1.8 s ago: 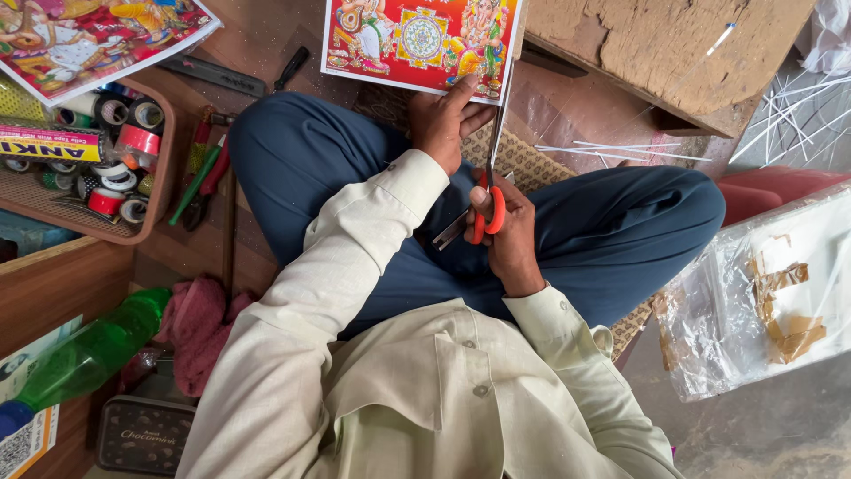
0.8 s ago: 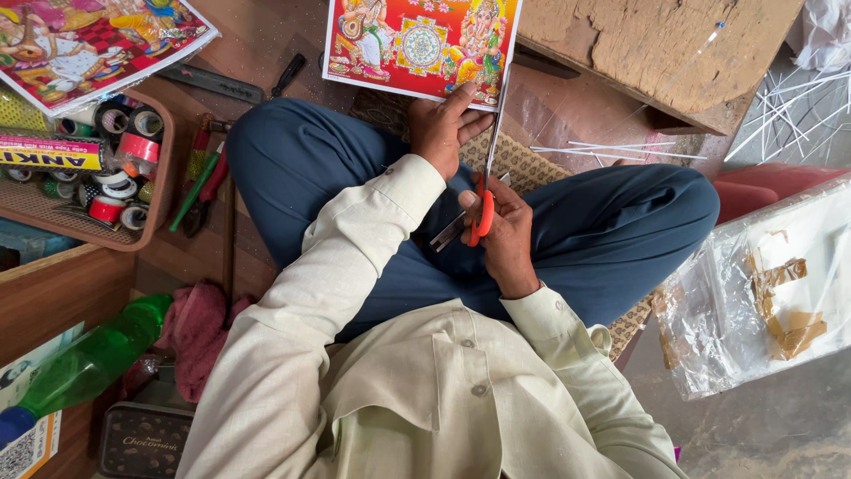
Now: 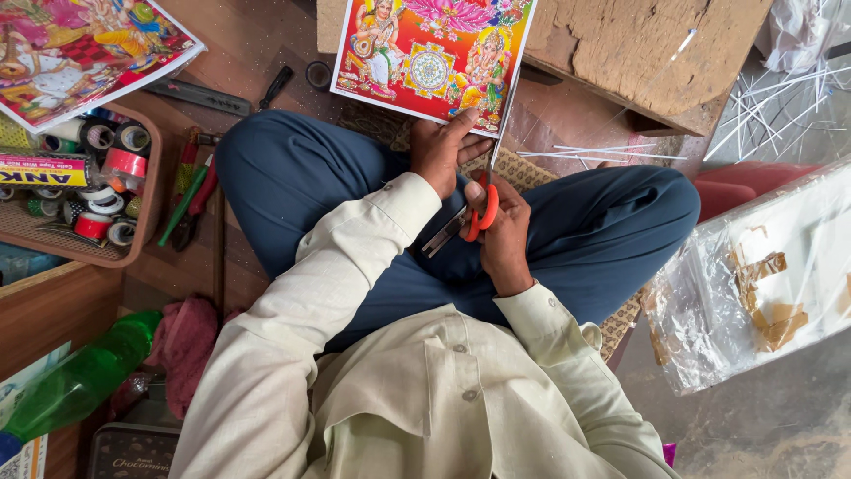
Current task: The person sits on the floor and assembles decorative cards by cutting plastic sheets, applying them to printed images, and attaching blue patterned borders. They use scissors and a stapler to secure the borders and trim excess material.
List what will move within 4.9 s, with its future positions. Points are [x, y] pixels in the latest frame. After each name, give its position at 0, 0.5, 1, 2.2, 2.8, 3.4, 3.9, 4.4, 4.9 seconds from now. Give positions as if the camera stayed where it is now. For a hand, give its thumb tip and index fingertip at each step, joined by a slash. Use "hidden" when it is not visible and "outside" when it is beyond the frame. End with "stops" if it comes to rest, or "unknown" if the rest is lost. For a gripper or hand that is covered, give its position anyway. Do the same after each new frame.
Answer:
orange-handled scissors: [489, 176] [494, 163] [494, 163] [508, 141] [515, 123] [522, 113] [527, 102] [529, 95] [566, 87]
left hand: [473, 111]/[475, 108] [473, 119]/[475, 110] [471, 120]/[472, 114] [472, 139]/[469, 117] [471, 144]/[470, 124] [469, 151]/[465, 124] [467, 155]/[464, 129] [464, 155]/[464, 138] [457, 153]/[452, 141]
right hand: [472, 183]/[469, 175] [481, 166]/[475, 162] [480, 165]/[474, 165] [495, 137]/[488, 149] [504, 117]/[490, 122] [511, 101]/[499, 116] [521, 86]/[509, 105] [519, 80]/[509, 98] [550, 85]/[535, 97]

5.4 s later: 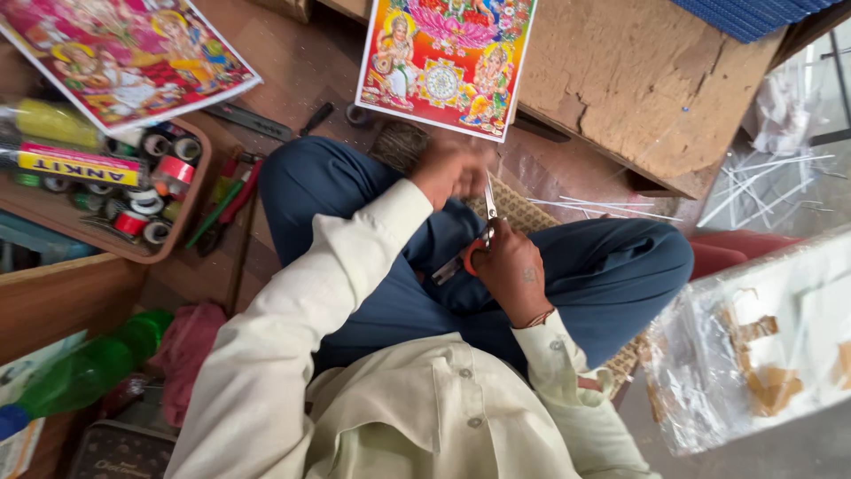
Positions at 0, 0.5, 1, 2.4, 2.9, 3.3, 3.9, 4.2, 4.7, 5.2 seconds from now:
deity print with pink lotus: [449, 43] [456, 23] [456, 19] [455, 16] [455, 22] [453, 22] [481, 35] [482, 34] [480, 37] [479, 52]
left hand: [488, 155]/[481, 146] [384, 104]/[383, 48] [390, 96]/[384, 49] [383, 14]/[372, 25] [385, 16]/[379, 22] [384, 16]/[379, 24] [403, 33]/[394, 36] outside outside [423, 132]/[390, 72]
right hand: [478, 249]/[491, 227] [494, 138]/[510, 93] [494, 127]/[513, 88] [493, 127]/[513, 89] [498, 123]/[513, 87] [496, 125]/[513, 88] [533, 107]/[573, 66] [532, 9]/outside [523, 4]/outside [526, 150]/[553, 121]

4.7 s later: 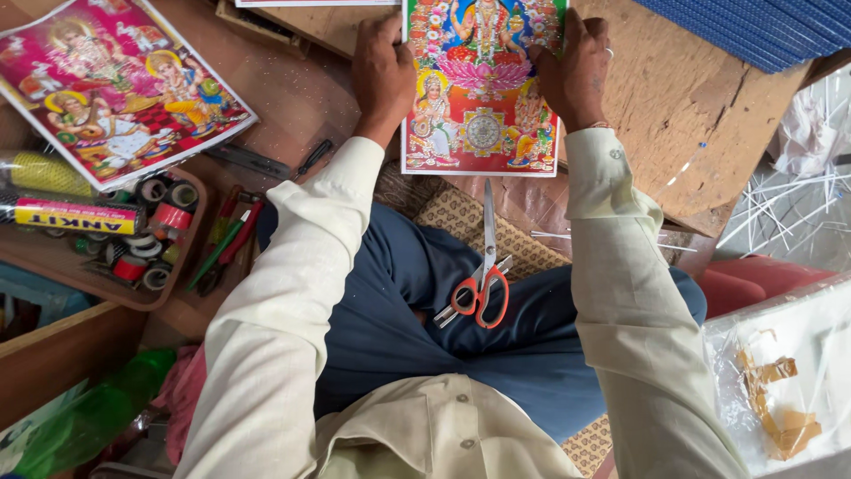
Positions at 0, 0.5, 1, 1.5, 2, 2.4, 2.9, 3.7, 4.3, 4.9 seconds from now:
deity print with pink lotus: [484, 72] [482, 91] [485, 82] [484, 73] stops
clear plastic sheet: hidden hidden hidden hidden hidden hidden hidden [782, 407] [771, 455] [661, 295]
left hand: [406, 40]/[406, 17] [424, 178]/[388, 120] [423, 170]/[415, 144] [524, 184]/[517, 184] [707, 403]/[737, 400] [734, 402]/[733, 405] [756, 418]/[762, 415] [751, 416]/[778, 412] [794, 430]/[788, 388] [644, 260]/[652, 234]
right hand: [529, 43]/outside [531, 193]/[560, 164] [537, 181]/[554, 158] [708, 390]/[718, 388] [698, 446]/[683, 435] [716, 419]/[736, 419] [834, 367]/outside [841, 367]/outside [683, 456]/[694, 463] [646, 351]/[700, 326]

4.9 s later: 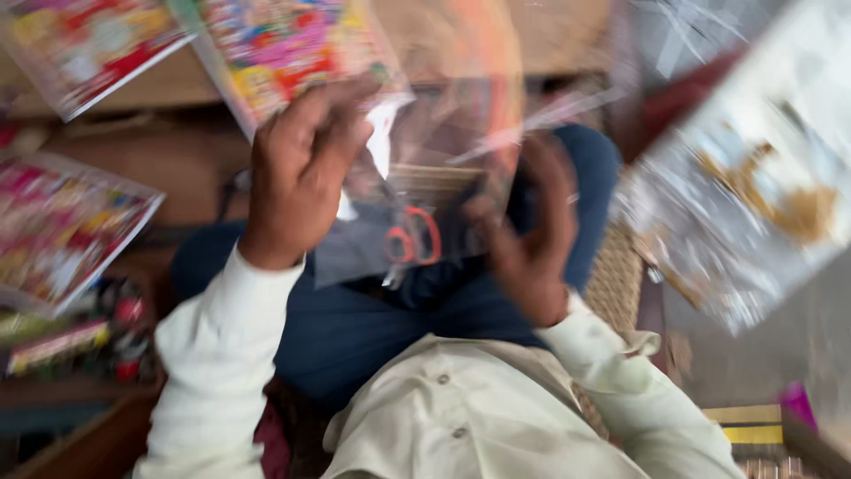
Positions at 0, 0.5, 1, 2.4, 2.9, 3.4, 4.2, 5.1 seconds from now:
deity print with pink lotus: [293, 47] [293, 47] [315, 70] [303, 66] [313, 80] [318, 82] [302, 53] [299, 46]
clear plastic sheet: [432, 146] [287, 58] [317, 78] [304, 70] [317, 84] [322, 86] [306, 58] [302, 52]
left hand: [367, 123]/[374, 97] [216, 55]/[188, 31] unknown
right hand: [471, 205]/[505, 155] [385, 55]/[382, 53] [380, 66]/[383, 58] [388, 119]/[376, 75] [387, 119]/[379, 72] [387, 114]/[384, 68] stops

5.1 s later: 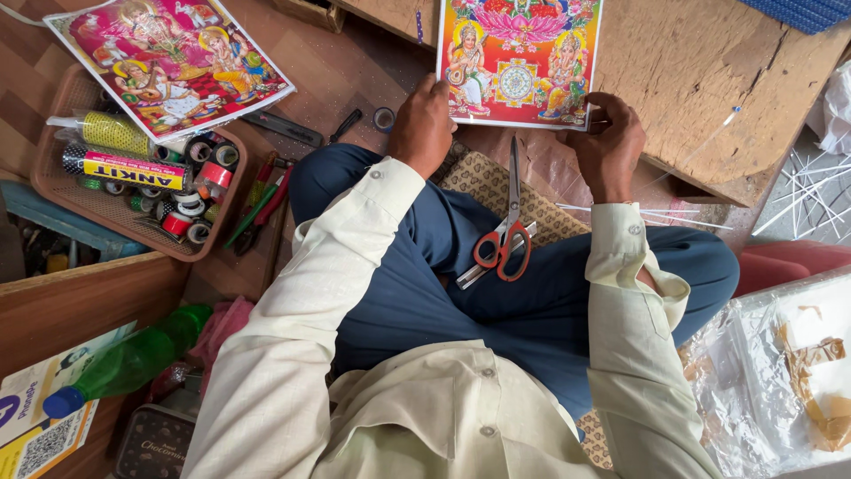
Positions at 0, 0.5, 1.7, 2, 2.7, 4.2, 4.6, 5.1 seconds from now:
orange-handled scissors: [511, 224] [511, 224] [512, 214] [512, 218] [563, 216] [560, 199] [571, 187] [588, 177]
deity print with pink lotus: [520, 37] [519, 43] [522, 77] [524, 79] [524, 80] [522, 52] stops
clear plastic sheet: [529, 47] [529, 52] [543, 90] [544, 92] [544, 93] [543, 71] stops
left hand: [450, 122]/[445, 88] [450, 122]/[445, 90] [525, 75]/[515, 54] [530, 86]/[516, 67] [530, 99]/[519, 66] [530, 99]/[537, 31] [529, 99]/[539, 27] [528, 99]/[531, 34]
right hand: [562, 136]/[586, 101] [562, 135]/[587, 100] [498, 245]/[516, 237] [503, 236]/[522, 220] [552, 213]/[547, 217] [538, 207]/[564, 208] [564, 189]/[564, 185] [589, 180]/[577, 183]

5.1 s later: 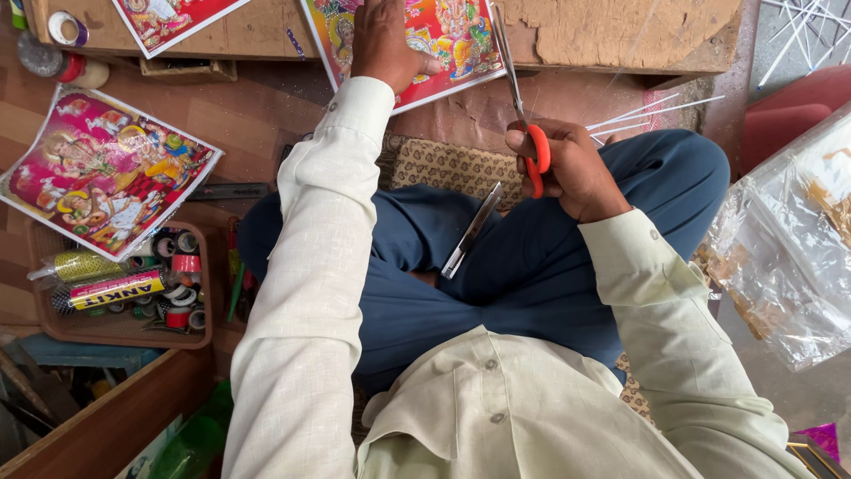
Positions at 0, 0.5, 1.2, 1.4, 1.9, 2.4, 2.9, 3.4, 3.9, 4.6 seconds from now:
deity print with pink lotus: [406, 27] [413, 32] [415, 38] stops
clear plastic sheet: [436, 33] [442, 38] [444, 44] stops
left hand: [437, 64]/outside [438, 64]/[411, 1] [440, 60]/[411, 23] [440, 60]/[411, 30] stops
right hand: [512, 134]/[507, 139] [513, 129]/[513, 140] [509, 132]/[507, 140] [507, 135]/[504, 140] [504, 144]/[506, 141] [499, 148]/[507, 136] [507, 139]/[505, 134] [507, 142]/[507, 132] stops

